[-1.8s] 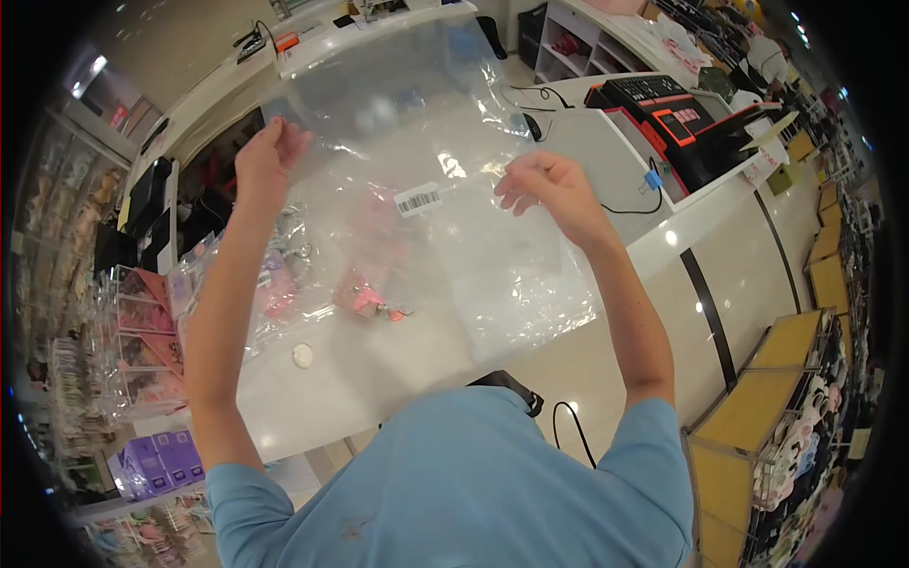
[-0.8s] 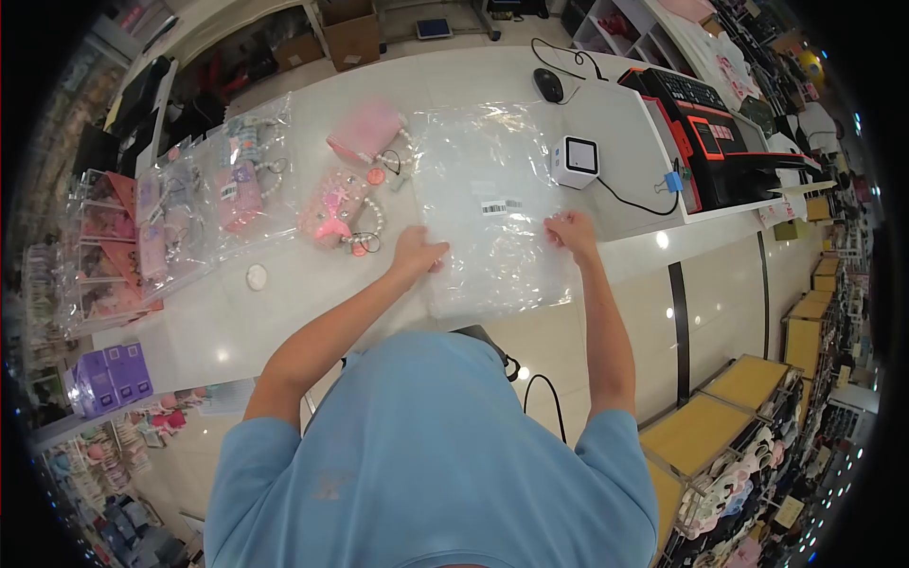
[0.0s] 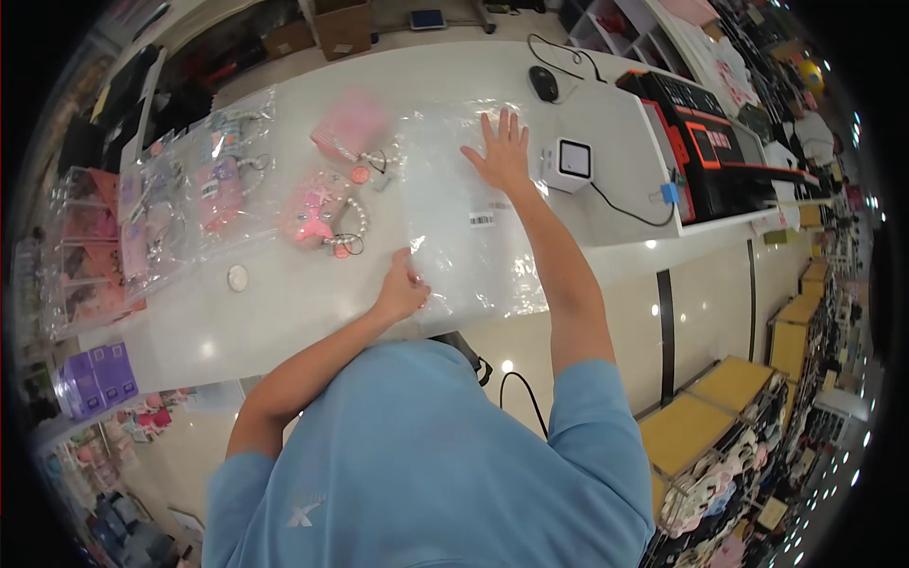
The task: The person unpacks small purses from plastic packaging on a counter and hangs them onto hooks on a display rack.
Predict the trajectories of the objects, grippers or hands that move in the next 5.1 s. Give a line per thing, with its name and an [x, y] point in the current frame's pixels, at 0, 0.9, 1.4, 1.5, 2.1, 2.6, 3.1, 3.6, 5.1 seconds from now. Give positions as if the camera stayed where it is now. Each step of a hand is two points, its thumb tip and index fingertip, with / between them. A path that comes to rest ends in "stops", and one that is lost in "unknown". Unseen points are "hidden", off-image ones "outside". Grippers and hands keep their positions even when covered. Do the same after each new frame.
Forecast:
pale pink purse with bright pink bow: [317, 209] [311, 201] [299, 193] [311, 199] [312, 309] [253, 283] [257, 281] [248, 281] [259, 348]
pink checked purse with pearl trim: [351, 126] [353, 130] [344, 134] [351, 152] [330, 237] [324, 253] [297, 271] [295, 281] [269, 293]
left hand: [424, 290]/[408, 252] [351, 245]/[350, 234] [321, 219]/[320, 209] [295, 213]/[291, 206] [288, 312]/[284, 320] [267, 303]/[261, 301] [268, 315]/[255, 306] [265, 318]/[256, 303] [248, 327]/[247, 305]
right hand: [466, 148]/[489, 114] [390, 161]/[381, 156] [352, 109]/[339, 103] [344, 110]/[331, 105] [341, 227]/[327, 226] [319, 241]/[305, 234] [301, 269]/[282, 248] [286, 287]/[290, 285] [250, 334]/[250, 322]

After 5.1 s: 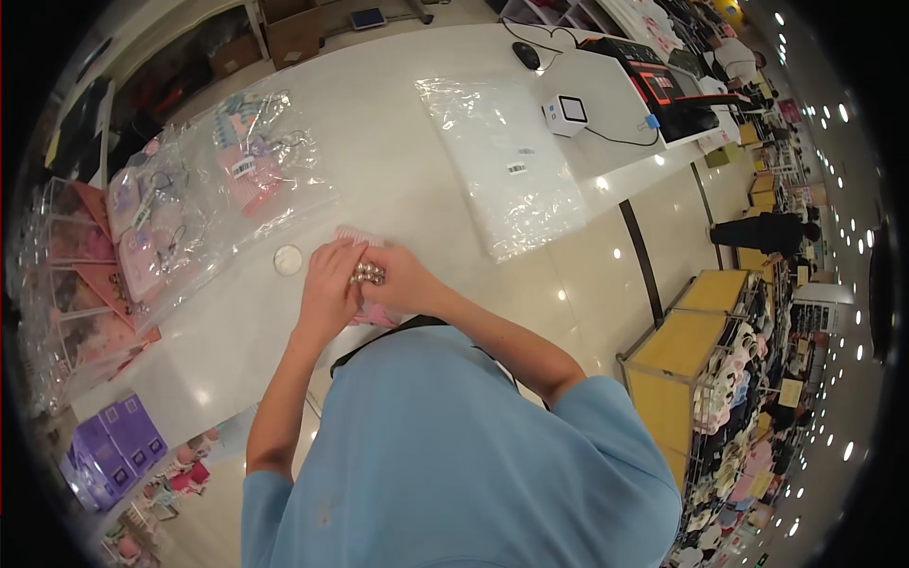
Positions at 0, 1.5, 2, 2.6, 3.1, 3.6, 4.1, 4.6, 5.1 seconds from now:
pale pink purse with bright pink bow: [369, 301] [445, 435] [438, 531] outside outside outside outside outside outside
pink checked purse with pearl trim: [364, 244] [400, 418] [409, 521] [367, 566] [293, 561] [246, 558] [214, 557] outside [150, 560]
left hand: [356, 279]/[366, 246] [435, 440]/[421, 436] [435, 538]/[423, 542] outside outside outside outside outside unknown
right hand: [365, 282]/[360, 271] [434, 433]/[428, 435] [431, 537]/[424, 543] outside outside outside outside outside outside

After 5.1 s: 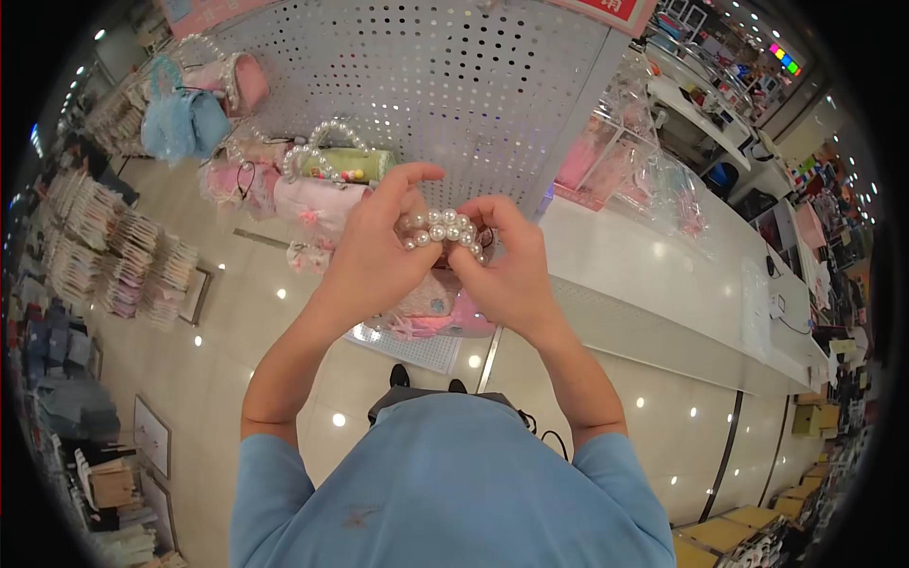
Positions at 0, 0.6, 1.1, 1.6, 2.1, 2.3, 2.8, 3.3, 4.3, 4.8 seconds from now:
pale pink purse with bright pink bow: [438, 298] [453, 238] [455, 233] [463, 232] [463, 235] [463, 233] [444, 236] stops
pink checked purse with pearl trim: [443, 261] [464, 206] [471, 200] [469, 196] [470, 199] [470, 196] [458, 200] stops
left hand: [431, 237]/[437, 179] [463, 169]/[478, 123] [453, 195]/[453, 138] [422, 190]/[424, 168] [413, 189]/[422, 173] [414, 188]/[427, 173] [379, 281]/[364, 233] [403, 369]/[410, 348] [570, 487]/[583, 485] [634, 436]/[644, 435]
right hand: [460, 246]/[463, 216] [489, 178]/[495, 162] [477, 191]/[502, 158] [473, 232]/[518, 200] [473, 232]/[516, 202] [474, 228]/[517, 200] [533, 289]/[534, 273] [435, 357]/[451, 351] [572, 466]/[568, 460] [631, 421]/[628, 416]

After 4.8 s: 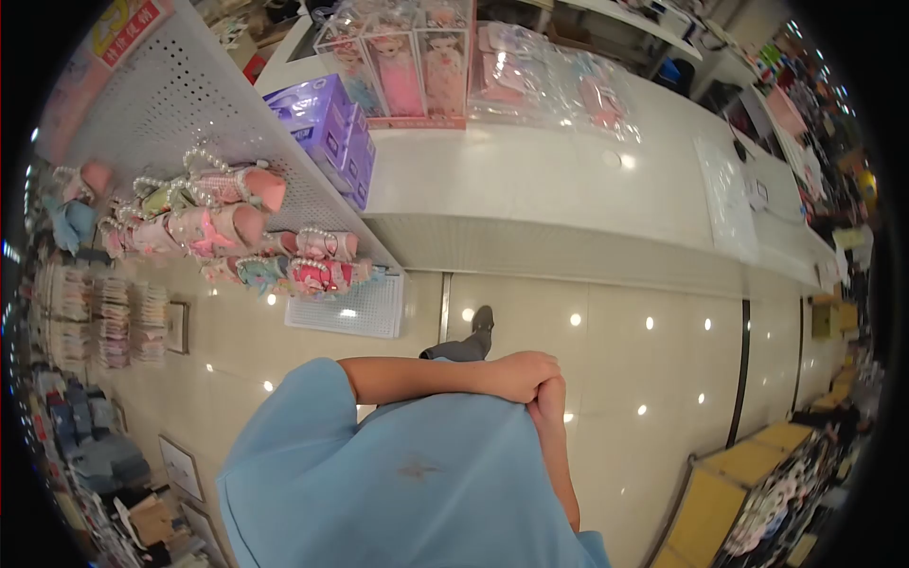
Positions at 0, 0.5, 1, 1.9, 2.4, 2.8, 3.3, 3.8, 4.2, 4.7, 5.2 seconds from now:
clear plastic bag with barcode: [601, 99] [601, 99] [605, 101] [617, 165] [618, 159] [618, 155] [614, 156] [615, 151] stops
pink checked purse with purple decoration: [602, 109] [602, 109] [602, 109] [630, 166] [628, 162] stops
blue houndstooth purse: [592, 78] [592, 78] [592, 78] [601, 125] [600, 121] stops
left hand: [534, 388]/[552, 386] [597, 275]/[614, 267] [621, 142]/[624, 131] [667, 202]/[663, 200] [664, 203]/[659, 198] [666, 197]/[665, 197] [668, 197]/[664, 195] [669, 191]/[666, 190] stops
right hand: [540, 366]/[534, 361] [588, 266]/[583, 257] [667, 193]/[659, 197] [661, 200]/[653, 204] [667, 202]/[661, 200] [666, 198]/[661, 197] [661, 199]/[657, 201] [660, 197]/[655, 201] [666, 192]/[663, 195] stops

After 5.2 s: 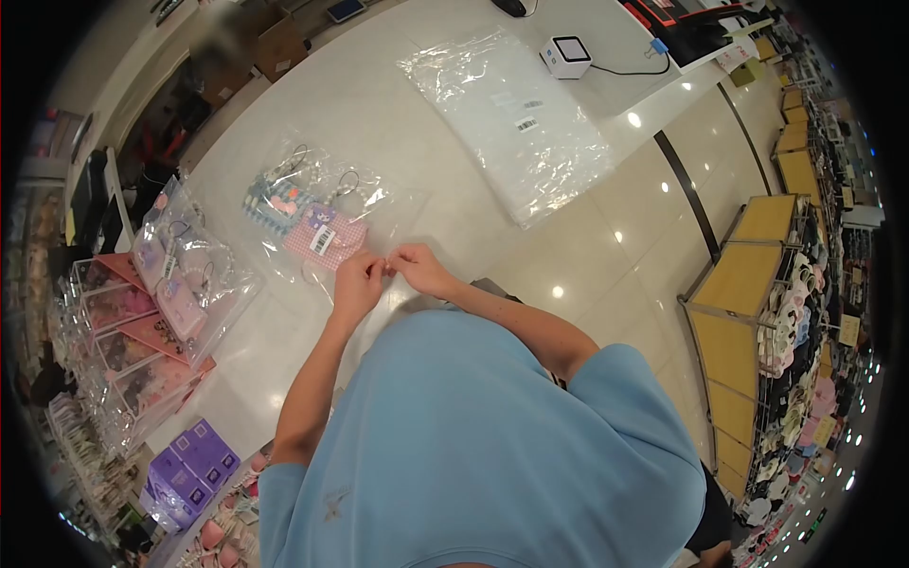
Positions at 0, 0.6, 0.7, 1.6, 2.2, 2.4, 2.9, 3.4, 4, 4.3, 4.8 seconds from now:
clear plastic bag with barcode: [327, 220] [315, 220] [317, 228] [325, 226] [310, 240] [315, 240] [315, 253] [315, 263] [296, 263] [306, 266] [332, 252]
pink checked purse with purple decoration: [327, 237] [332, 229] [339, 231] [339, 237] [348, 236] [351, 237] [347, 256] [350, 266] [316, 263] [327, 277] [330, 285]
blue houndstooth purse: [280, 196] [276, 198] [273, 200] [280, 199] [287, 203] [289, 201] [288, 211] [300, 209] [308, 192] [349, 206] [354, 217]
left hand: [382, 263]/[384, 265] [339, 238]/[340, 240] [310, 228]/[310, 228] [339, 300]/[329, 277] [333, 329]/[324, 325] [338, 338]/[330, 335] [326, 359]/[313, 347] [310, 372]/[296, 358] [240, 348]/[229, 330] [228, 336]/[225, 317] [336, 158]/[330, 163]
right hand: [389, 260]/[386, 268] [397, 251]/[396, 261] [402, 250]/[405, 260] [420, 207]/[423, 213] [412, 230]/[405, 214] [418, 235]/[408, 217] [417, 263]/[408, 242] [392, 242]/[392, 219] [343, 157]/[349, 157] [389, 186]/[398, 187] [394, 207]/[400, 208]

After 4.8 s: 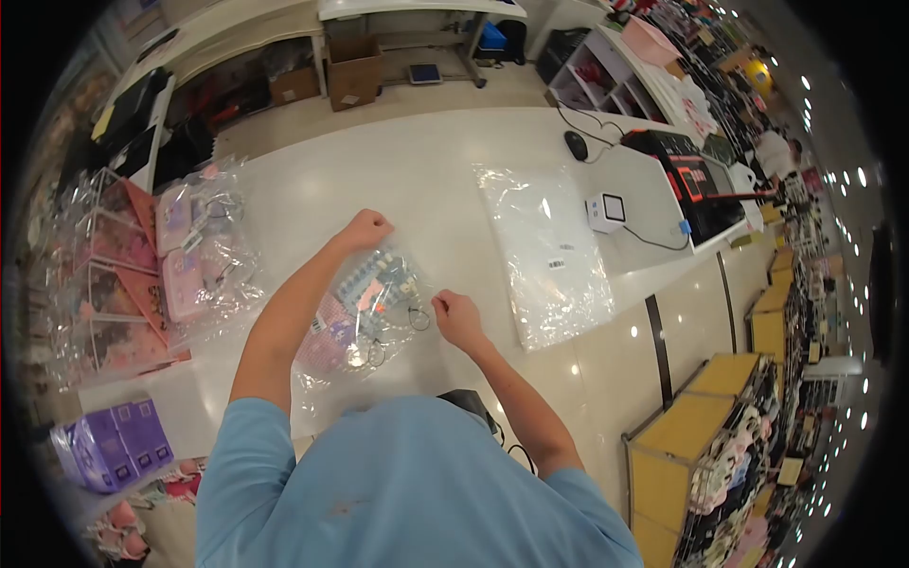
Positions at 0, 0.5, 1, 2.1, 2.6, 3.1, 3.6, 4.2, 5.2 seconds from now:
clear plastic bag with barcode: [358, 312] [360, 302] [392, 278] [434, 241] [454, 205] [507, 206] [555, 246] [531, 254] [551, 256]
pink checked purse with purple decoration: [327, 335] [334, 342] [342, 328] [354, 304] [359, 299] stops
blue houndstooth purse: [375, 284] [384, 281] [396, 269] [390, 269] [395, 258] [413, 272] stops
left hand: [392, 229]/[382, 229] [388, 200]/[389, 210] [422, 158]/[421, 169] [459, 87]/[462, 98] [480, 57]/[482, 69] [533, 59]/[538, 77] [553, 24]/[549, 39] [438, 95]/[446, 97] [524, 304]/[511, 292]
right hand: [435, 299]/[438, 302] [455, 308]/[456, 310] [494, 290]/[494, 295] [570, 225]/[568, 229] [595, 200]/[591, 203] [653, 227]/[650, 227] [734, 293]/[717, 290] [597, 331]/[589, 325] [585, 266]/[591, 264]

